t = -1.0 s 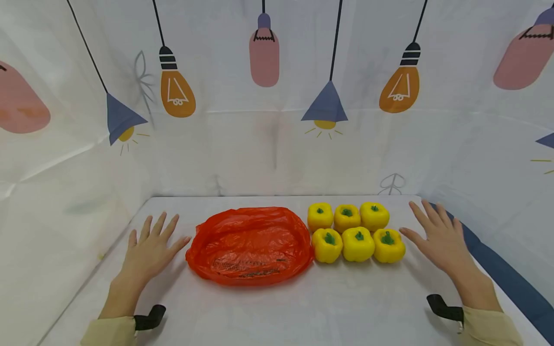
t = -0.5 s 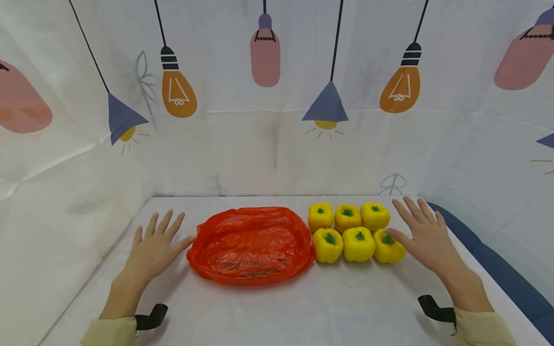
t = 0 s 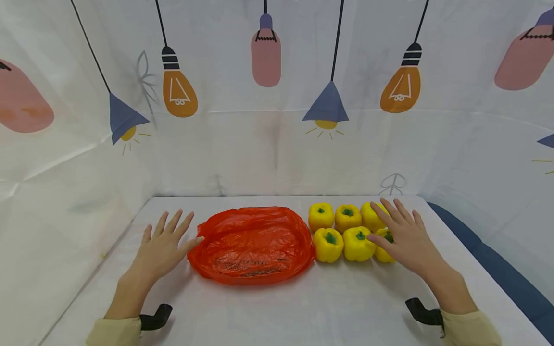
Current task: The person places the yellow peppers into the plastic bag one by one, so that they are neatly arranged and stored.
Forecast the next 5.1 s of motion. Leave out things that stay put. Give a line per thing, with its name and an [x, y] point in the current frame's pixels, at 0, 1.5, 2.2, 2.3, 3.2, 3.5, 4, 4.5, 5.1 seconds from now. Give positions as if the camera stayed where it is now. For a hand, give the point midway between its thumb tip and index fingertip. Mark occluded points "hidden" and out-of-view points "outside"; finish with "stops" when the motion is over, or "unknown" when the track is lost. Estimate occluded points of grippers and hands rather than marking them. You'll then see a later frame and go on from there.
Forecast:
yellow bell pepper: [328, 245] [326, 248] [320, 234] [312, 231] [242, 232] stops
left hand: [194, 228] [213, 246] stops
right hand: [373, 222] [323, 248] [315, 237] [308, 235] [235, 234] [232, 233] [235, 233] [265, 234] [307, 229]

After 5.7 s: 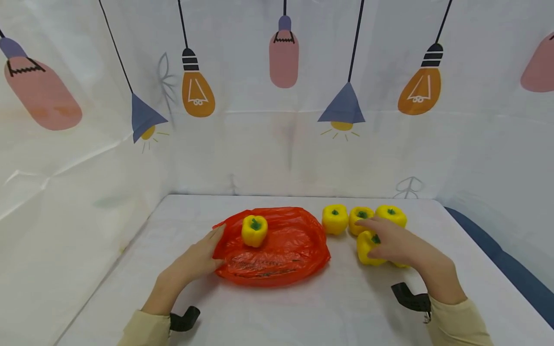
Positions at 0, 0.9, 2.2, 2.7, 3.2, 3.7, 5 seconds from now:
yellow bell pepper: [371, 248] [361, 241] [283, 231] stops
right hand: [364, 244] [360, 239] [281, 231] [274, 229] [284, 229] [311, 230] [391, 248]

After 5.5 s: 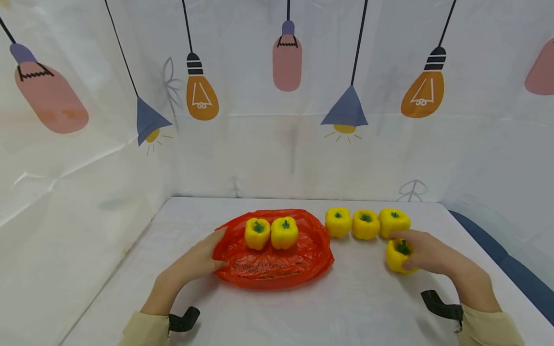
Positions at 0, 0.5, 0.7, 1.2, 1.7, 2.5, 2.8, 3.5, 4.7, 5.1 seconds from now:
yellow bell pepper: [402, 256] [371, 242] [354, 237] [322, 231] [309, 236] stops
yellow bell pepper: [338, 222] [338, 222] [338, 222] [338, 222] [338, 222] [338, 222] [338, 222] [336, 222] [318, 215] [290, 233]
right hand: [400, 256] [370, 243] [355, 239] [319, 232] [304, 239] [307, 236] [319, 228] [337, 222] [318, 216] [288, 234]

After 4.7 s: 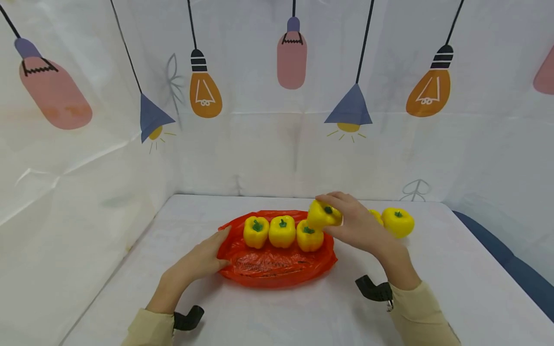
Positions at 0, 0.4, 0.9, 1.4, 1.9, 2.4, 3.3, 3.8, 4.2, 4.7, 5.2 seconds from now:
yellow bell pepper: [324, 214] [296, 231] [256, 255] [250, 254] [254, 253] [276, 258] [264, 264] [257, 259] [252, 254] stops
right hand: [321, 215] [291, 233] [250, 260] [244, 260] [250, 253] [276, 250] [262, 269] [255, 261] [246, 259] [247, 259] [290, 229]

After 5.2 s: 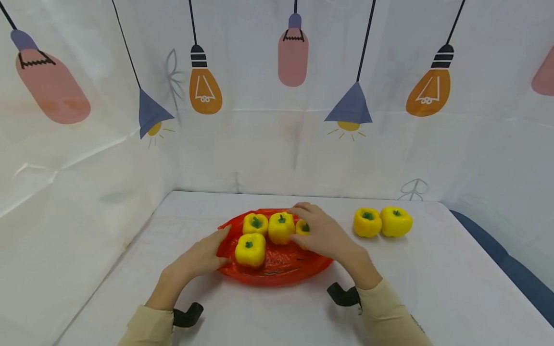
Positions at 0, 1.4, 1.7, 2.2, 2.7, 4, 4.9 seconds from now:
yellow bell pepper: [367, 222] [355, 222] [347, 215] [312, 231] [283, 249] stops
right hand: [289, 227] [356, 220] [348, 214] [312, 229] [282, 250] [302, 229] [376, 208]

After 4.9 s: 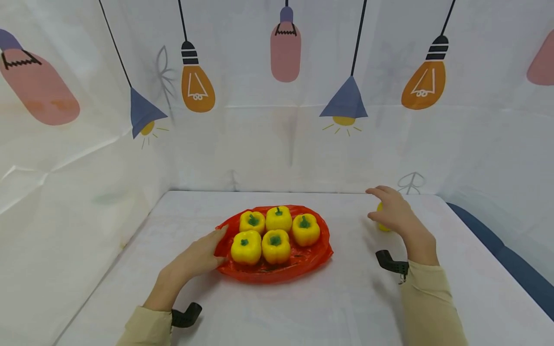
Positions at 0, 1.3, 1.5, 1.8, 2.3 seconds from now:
yellow bell pepper: [387, 217] [355, 214] [341, 218] [316, 232] [303, 245]
right hand: [372, 204] [354, 213] [337, 217] [311, 231] [302, 248]

